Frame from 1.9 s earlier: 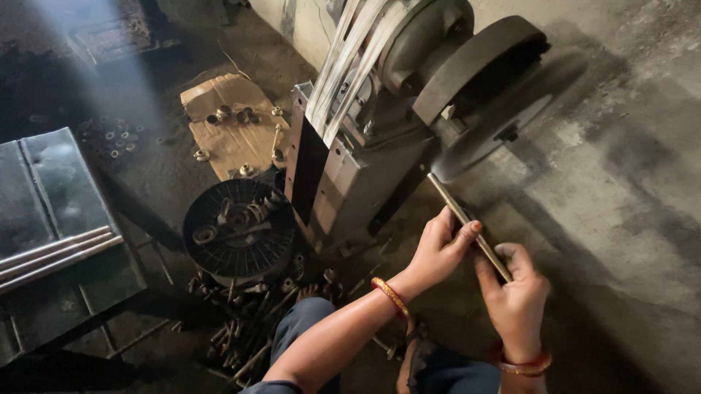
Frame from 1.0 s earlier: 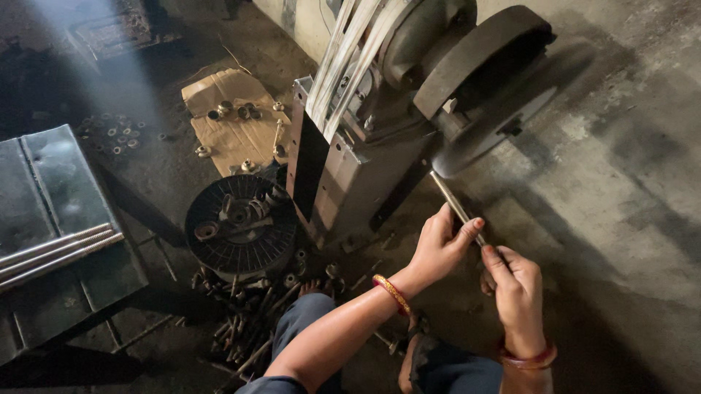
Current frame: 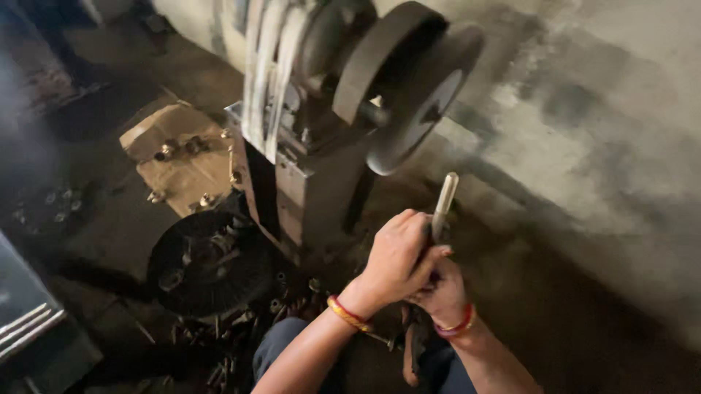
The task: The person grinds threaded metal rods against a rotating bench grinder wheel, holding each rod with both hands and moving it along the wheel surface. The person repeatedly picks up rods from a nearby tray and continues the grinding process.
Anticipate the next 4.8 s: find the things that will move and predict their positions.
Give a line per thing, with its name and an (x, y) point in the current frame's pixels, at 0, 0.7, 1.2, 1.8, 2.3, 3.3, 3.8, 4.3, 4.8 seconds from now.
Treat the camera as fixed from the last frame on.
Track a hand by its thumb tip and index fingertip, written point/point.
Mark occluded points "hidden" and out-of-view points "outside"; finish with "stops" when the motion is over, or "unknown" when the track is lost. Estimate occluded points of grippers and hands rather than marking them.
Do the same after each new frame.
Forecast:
shiny threaded metal rod: (439, 222) (422, 231) (416, 227) (381, 181) (369, 175) (385, 184) (376, 177) (364, 168) (379, 177)
left hand: (448, 253)/(433, 234) (396, 243)/(397, 229) (368, 233)/(362, 212) (328, 156)/(328, 146) (322, 141)/(322, 136) (336, 142)/(338, 143) (328, 138)/(329, 139) (317, 136)/(318, 134) (332, 140)/(332, 138)
right hand: (404, 286)/(415, 273) (482, 241)/(475, 225) (485, 227)/(474, 228) (423, 208)/(430, 199) (403, 205)/(412, 202) (418, 216)/(427, 208) (408, 203)/(419, 198) (395, 193)/(407, 189) (405, 206)/(421, 204)

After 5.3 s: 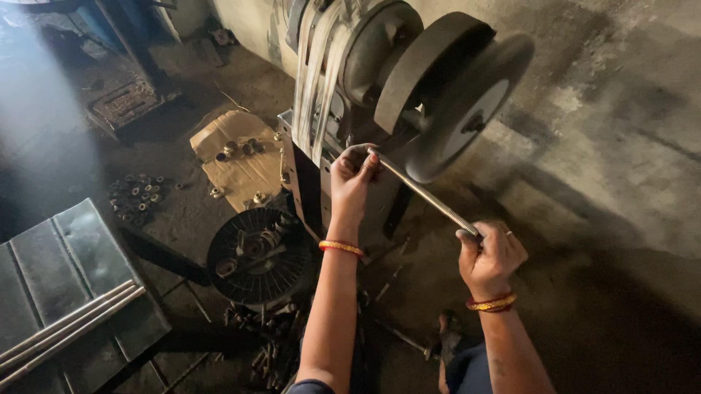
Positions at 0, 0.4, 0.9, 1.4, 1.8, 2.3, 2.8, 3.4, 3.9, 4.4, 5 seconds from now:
shiny threaded metal rod: (424, 194) (411, 183) (397, 174) (411, 182) (426, 191) (419, 187) (400, 175) (419, 188) (424, 191) (402, 177) (412, 182)
left hand: (374, 153)/(375, 153) (363, 145)/(363, 144) (351, 143)/(352, 141) (368, 148)/(367, 146) (384, 155)/(382, 154) (372, 153)/(371, 149) (355, 146)/(353, 139) (375, 155)/(374, 144) (378, 155)/(379, 148) (357, 147)/(354, 136) (367, 151)/(364, 143)
right hand: (459, 231)/(474, 227) (443, 213)/(459, 213) (434, 199)/(443, 209) (450, 210)/(459, 218) (469, 222)/(475, 235) (457, 214)/(466, 222) (433, 199)/(444, 206) (451, 217)/(466, 219) (457, 217)/(470, 215) (434, 201)/(448, 200) (445, 209)/(458, 208)

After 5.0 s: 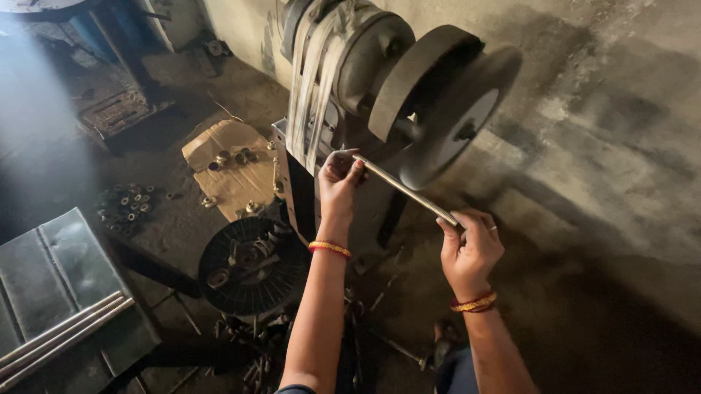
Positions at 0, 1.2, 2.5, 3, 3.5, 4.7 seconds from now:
shiny threaded metal rod: (406, 190) (390, 182) (433, 208) (470, 308) (413, 391) outside
left hand: (361, 160)/(358, 152) (345, 157)/(342, 149) (372, 183)/(374, 181) (371, 297)/(385, 315) outside outside
right hand: (440, 217)/(453, 215) (426, 204)/(437, 202) (485, 232)/(495, 233) (576, 302)/(549, 325) (458, 348)/(467, 391) outside

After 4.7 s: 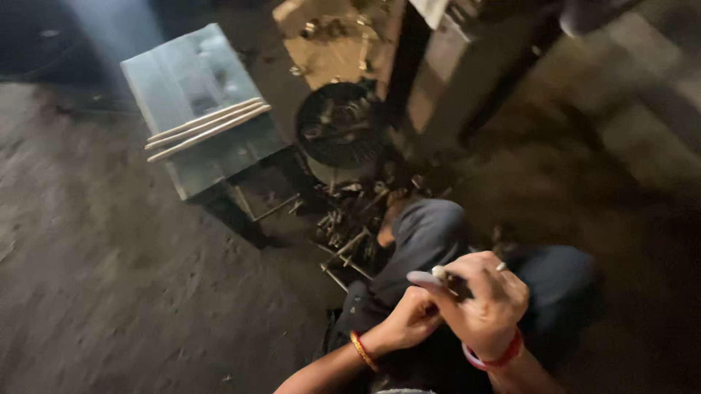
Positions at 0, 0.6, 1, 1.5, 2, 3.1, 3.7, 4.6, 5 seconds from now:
shiny threaded metal rod: (438, 285) (135, 71) (199, 101) (207, 106) (208, 112) stops
dull grey threaded metal rod: hidden hidden hidden hidden hidden hidden hidden (506, 202) (534, 174)
left hand: (453, 311)/(458, 299) (132, 84)/(128, 89) (177, 102)/(188, 100) (230, 123)/(208, 83) (235, 131)/(217, 94) (367, 208)/(364, 204) (373, 216)/(362, 210) (433, 186)/(449, 198) (430, 145)/(447, 147)
right hand: (417, 276)/(447, 274) (491, 263)/(498, 252) (493, 269)/(512, 256) (472, 266)/(495, 251) (476, 269)/(499, 255) (566, 276)/(588, 276) (595, 251)/(613, 254) (565, 198)/(559, 197) (613, 197)/(612, 192)

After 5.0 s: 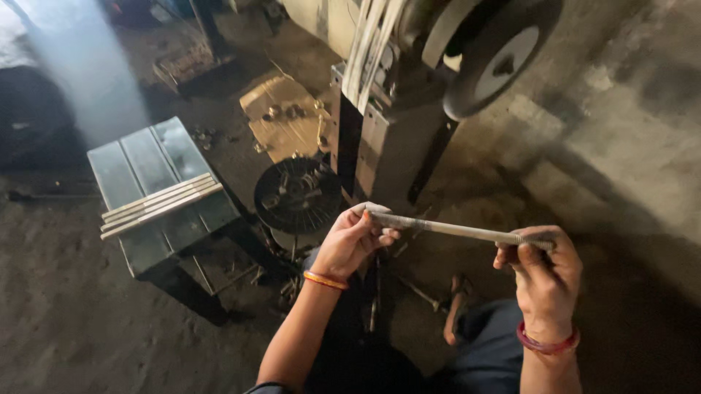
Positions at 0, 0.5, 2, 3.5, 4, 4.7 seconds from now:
dull grey threaded metal rod: (458, 230) (461, 146) (478, 146) (489, 155) (477, 145) (485, 152)
left hand: (368, 210)/(384, 211) (391, 119)/(394, 107) (415, 106)/(417, 105) (431, 115)/(433, 109) (414, 105)/(415, 96) (426, 113)/(427, 106)
right hand: (523, 244)/(522, 240) (498, 166)/(506, 154) (495, 158)/(506, 153) (508, 169)/(523, 166) (491, 156)/(504, 150) (502, 166)/(515, 161)

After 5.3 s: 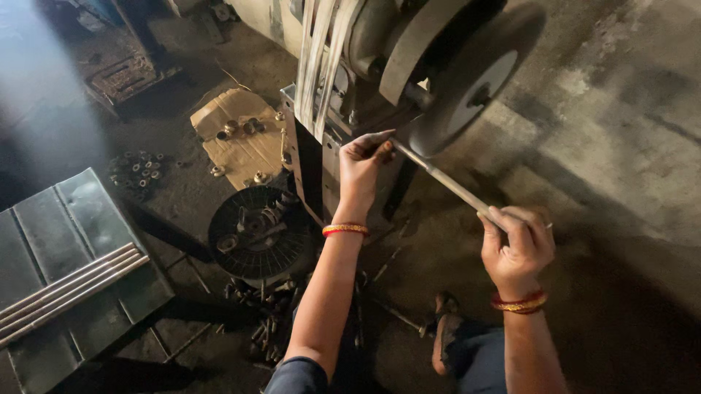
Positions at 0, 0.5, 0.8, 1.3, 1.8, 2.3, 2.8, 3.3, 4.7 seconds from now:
dull grey threaded metal rod: (457, 189) (455, 186) (445, 179) (465, 192) (449, 180) (463, 192) (449, 182) (464, 202) (451, 179)
left hand: (390, 143)/(392, 131) (387, 141)/(387, 132) (380, 136)/(379, 125) (398, 146)/(399, 139) (380, 133)/(381, 128) (397, 142)/(396, 140) (381, 133)/(382, 128) (391, 153)/(393, 146) (378, 131)/(381, 127)
right hand: (479, 210)/(492, 209) (479, 206)/(489, 209) (468, 199)/(477, 201) (489, 213)/(500, 217) (470, 200)/(482, 197) (481, 212)/(495, 207) (465, 199)/(482, 195) (480, 221)/(498, 221) (465, 196)/(482, 192)

